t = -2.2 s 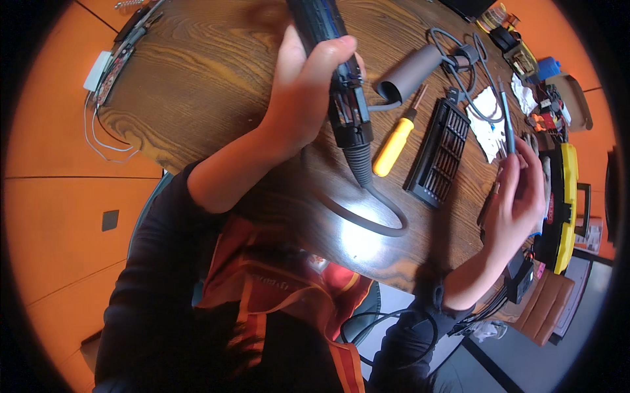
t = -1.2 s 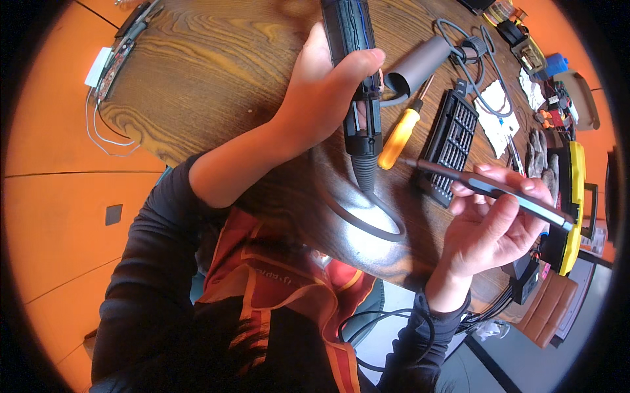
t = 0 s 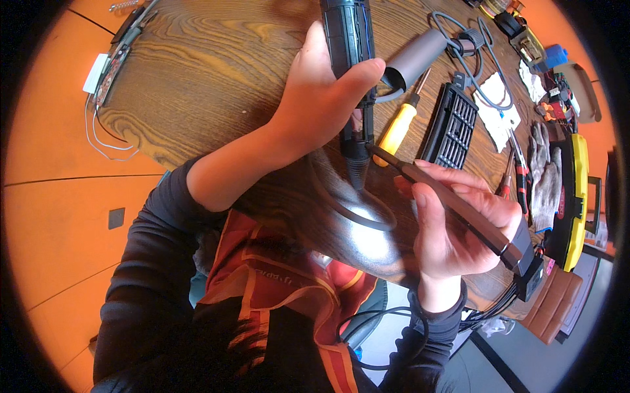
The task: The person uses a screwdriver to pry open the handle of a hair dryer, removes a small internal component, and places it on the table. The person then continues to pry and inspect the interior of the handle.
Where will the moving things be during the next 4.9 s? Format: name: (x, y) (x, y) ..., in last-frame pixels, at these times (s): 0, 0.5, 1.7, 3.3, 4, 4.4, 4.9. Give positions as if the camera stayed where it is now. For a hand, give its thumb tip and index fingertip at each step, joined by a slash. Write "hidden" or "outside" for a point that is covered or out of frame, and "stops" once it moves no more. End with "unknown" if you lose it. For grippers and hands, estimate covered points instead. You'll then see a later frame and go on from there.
dark gray precision screwdriver: (450, 198) (446, 192) (468, 215) (472, 176) (468, 156) (452, 228) (444, 239)
left hand: (381, 64)/(353, 45) (378, 60)/(351, 44) (379, 56)/(366, 52) (370, 51)/(355, 45) (383, 56)/(348, 43) (367, 52)/(356, 46) (369, 55)/(359, 50)
right hand: (399, 192)/(424, 183) (411, 191)/(433, 183) (473, 244)/(497, 213) (483, 177)/(494, 168) (493, 149)/(482, 137) (447, 263)/(492, 234) (407, 249)/(467, 241)

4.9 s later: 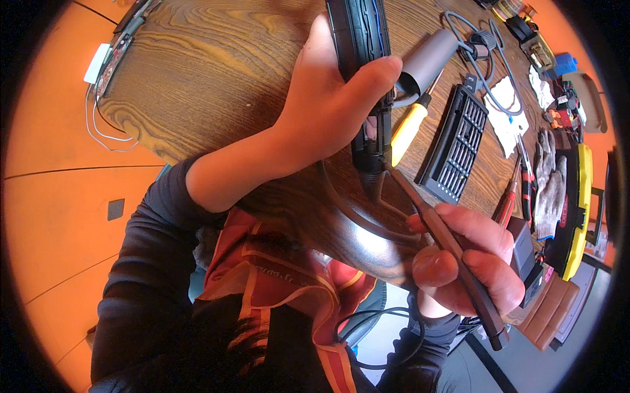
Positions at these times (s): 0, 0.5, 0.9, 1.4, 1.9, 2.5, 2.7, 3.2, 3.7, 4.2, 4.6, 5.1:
black hair dryer handle with cord: (366, 67) (368, 67) (372, 67) (364, 61) (358, 56) (367, 57) (368, 58) stops
dark gray precision screwdriver: (454, 250) (452, 242) (468, 220) (461, 208) (464, 199) (467, 204) (468, 204) (461, 214) (463, 216) (466, 212) (464, 213) (463, 217)
left hand: (384, 52)/(372, 46) (391, 60)/(371, 39) (404, 73)/(371, 50) (397, 63)/(358, 49) (389, 51)/(351, 37) (401, 59)/(362, 35) (393, 60)/(361, 28) (394, 65)/(359, 24) (401, 68)/(361, 16) (398, 64)/(360, 16) (401, 71)/(362, 49) (400, 72)/(362, 48)
right hand: (417, 258)/(477, 252) (414, 231)/(463, 227) (418, 209)/(464, 172) (443, 228)/(556, 241) (460, 231)/(560, 243) (478, 245)/(560, 292) (487, 248)/(551, 285) (477, 263)/(553, 295) (482, 279)/(562, 295) (485, 270)/(563, 279) (475, 272)/(553, 290) (479, 263)/(552, 287)

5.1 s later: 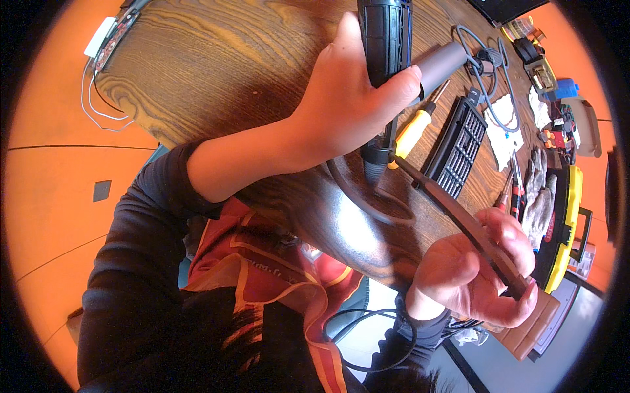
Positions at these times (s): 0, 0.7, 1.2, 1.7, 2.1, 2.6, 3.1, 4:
dark gray precision screwdriver: (466, 221) (463, 225) (461, 233) (446, 246) (458, 237) (469, 225) (474, 218) (477, 223)
left hand: (414, 78)/(379, 50) (412, 69)/(386, 24) (412, 70)/(385, 23) (415, 70)/(393, 26) (410, 66)/(391, 27) (412, 68)/(392, 29) (410, 68)/(390, 29) (402, 61)/(385, 28)
right hand: (478, 265)/(544, 290) (461, 275)/(535, 300) (460, 268)/(534, 323) (431, 315)/(510, 363) (438, 298)/(522, 346) (464, 250)/(557, 279) (476, 242)/(561, 281) (498, 259)/(558, 298)

